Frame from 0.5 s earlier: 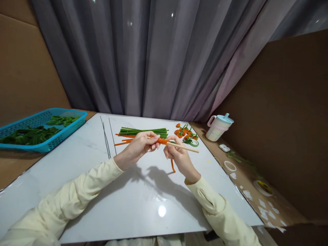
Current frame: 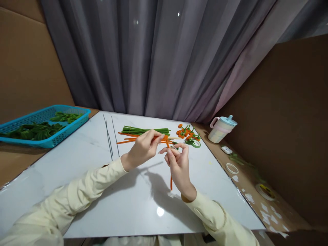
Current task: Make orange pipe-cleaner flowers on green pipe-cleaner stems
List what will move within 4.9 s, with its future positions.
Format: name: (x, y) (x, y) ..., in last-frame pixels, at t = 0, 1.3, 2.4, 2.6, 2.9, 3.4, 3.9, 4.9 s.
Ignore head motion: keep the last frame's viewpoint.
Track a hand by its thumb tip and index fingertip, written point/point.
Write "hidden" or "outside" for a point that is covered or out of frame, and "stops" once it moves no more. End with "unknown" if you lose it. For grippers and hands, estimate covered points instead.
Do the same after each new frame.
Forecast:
orange pipe cleaner: (167, 142) (175, 172) (162, 147) (165, 141) (167, 142) (166, 142) (163, 148) (167, 146)
wooden stick: (171, 139) (172, 143) (169, 157) (177, 146) (172, 141) (171, 148) (171, 156) hidden
left hand: (161, 137)/(161, 140) (160, 143)/(165, 148) (165, 140)/(157, 142) (165, 134)/(157, 139) (162, 135)/(160, 138) (156, 146)/(158, 150) (165, 140)/(158, 143) (156, 145)/(158, 150)
right hand: (169, 150)/(175, 150) (168, 158)/(170, 151) (170, 146)/(173, 145) (174, 143)/(179, 142) (168, 141)/(168, 145) (162, 150)/(166, 146) (169, 146)/(171, 145) (164, 154)/(166, 150)

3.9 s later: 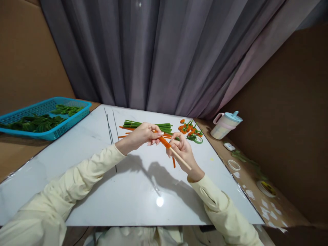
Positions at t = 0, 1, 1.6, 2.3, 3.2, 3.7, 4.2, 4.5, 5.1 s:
orange pipe cleaner: (166, 143) (169, 141) (163, 140) (172, 157) (165, 135) (159, 145) (162, 138) (164, 135) (164, 136)
wooden stick: (173, 151) hidden (169, 147) hidden (170, 138) (160, 148) (169, 144) (168, 137) (169, 138)
left hand: (168, 135)/(160, 138) (158, 139)/(160, 145) (168, 133)/(158, 134) (160, 141)/(162, 146) (162, 127)/(159, 132) (158, 138)/(158, 142) (164, 131)/(153, 135) (161, 127)/(156, 131) (156, 141)/(159, 144)
right hand: (171, 141)/(173, 139) (166, 149)/(168, 145) (170, 142)/(175, 141) (165, 143)/(164, 148) (168, 139)/(168, 144) (161, 148)/(163, 151) (169, 144)/(168, 143) (168, 139)/(167, 142) (161, 147)/(162, 152)

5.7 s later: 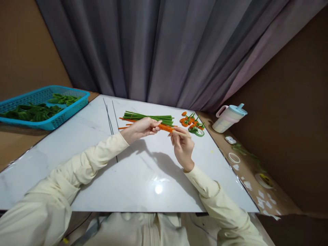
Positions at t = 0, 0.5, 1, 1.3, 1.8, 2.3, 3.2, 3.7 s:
orange pipe cleaner: (166, 128) (167, 128) (166, 135) (161, 135) (158, 141) (159, 140) (158, 133) (157, 138)
wooden stick: (172, 130) (170, 130) (165, 135) (161, 139) (160, 147) (161, 148) (158, 141) (157, 140)
left hand: (163, 123)/(157, 125) (164, 122)/(161, 126) (161, 133)/(163, 137) (158, 128)/(159, 133) (162, 132)/(155, 134) (166, 132)/(157, 134) (165, 116)/(166, 120) (162, 112)/(154, 123)
right hand: (176, 133)/(174, 130) (169, 132)/(170, 136) (164, 136)/(164, 139) (167, 143)/(163, 144) (161, 147)/(162, 151) (161, 147)/(159, 150) (158, 141)/(157, 145) (157, 139)/(156, 143)

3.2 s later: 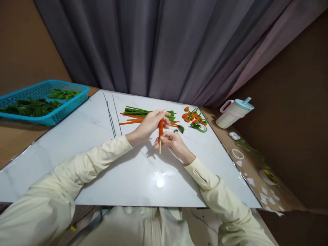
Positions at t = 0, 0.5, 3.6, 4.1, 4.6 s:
orange pipe cleaner: (161, 128) (160, 133) (154, 135) (156, 132) (163, 129)
left hand: (168, 111)/(170, 115) (165, 106)/(156, 118) unknown
right hand: (161, 137)/(160, 141) (160, 135)/(159, 139) (157, 143)/(154, 143) (158, 141)/(156, 140) (164, 134)/(162, 136)

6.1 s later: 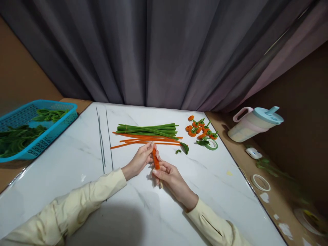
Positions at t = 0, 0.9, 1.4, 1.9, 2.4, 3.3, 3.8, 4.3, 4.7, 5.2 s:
orange pipe cleaner: (155, 159) (174, 140) (170, 132) (164, 145) (165, 145) (166, 149) (168, 154) (171, 157) (180, 132) (174, 135)
wooden stick: (157, 166) (175, 146) (173, 137) (172, 148) (173, 149) (174, 153) (175, 158) (176, 159) (183, 135) (176, 139)
left hand: (157, 143)/(156, 150) (182, 119)/(177, 130) (175, 113)/(165, 121) (166, 151)/(167, 154) (168, 147)/(171, 150) (168, 152)/(172, 154) (171, 157)/(176, 161) (173, 158)/(179, 164) (170, 119)/(172, 120) (175, 114)/(178, 120)
right hand: (154, 170)/(156, 168) (176, 149)/(174, 148) (172, 146)/(174, 144) (176, 152)/(175, 159) (177, 153)/(172, 157) (176, 158)/(172, 160) (165, 163)/(171, 171) (168, 165)/(171, 178) (179, 144)/(180, 160) (170, 144)/(167, 156)

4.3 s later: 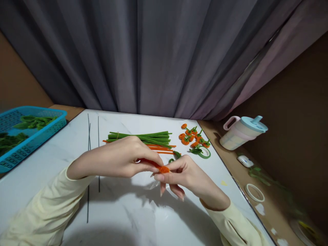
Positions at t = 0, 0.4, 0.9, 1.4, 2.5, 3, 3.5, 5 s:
orange pipe cleaner: (159, 167) (168, 141) (163, 144) (166, 139) (168, 149) (171, 151) (164, 152) (163, 157)
wooden stick: (163, 169) (171, 144) (164, 148) (167, 145) (168, 148) (166, 146) (161, 148) (161, 152)
left hand: (160, 169)/(166, 175) (157, 127)/(160, 129) (163, 123)/(167, 129) (164, 121)/(173, 126) (174, 138)/(177, 143) (173, 143)/(179, 142) (167, 145)/(170, 151) (164, 148)/(165, 155)
right hand: (155, 177)/(159, 191) (167, 154)/(169, 170) (158, 153)/(156, 167) (162, 151)/(156, 161) (164, 150)/(163, 164) (173, 152)/(167, 158) (165, 152)/(161, 157) (158, 156)/(158, 159)

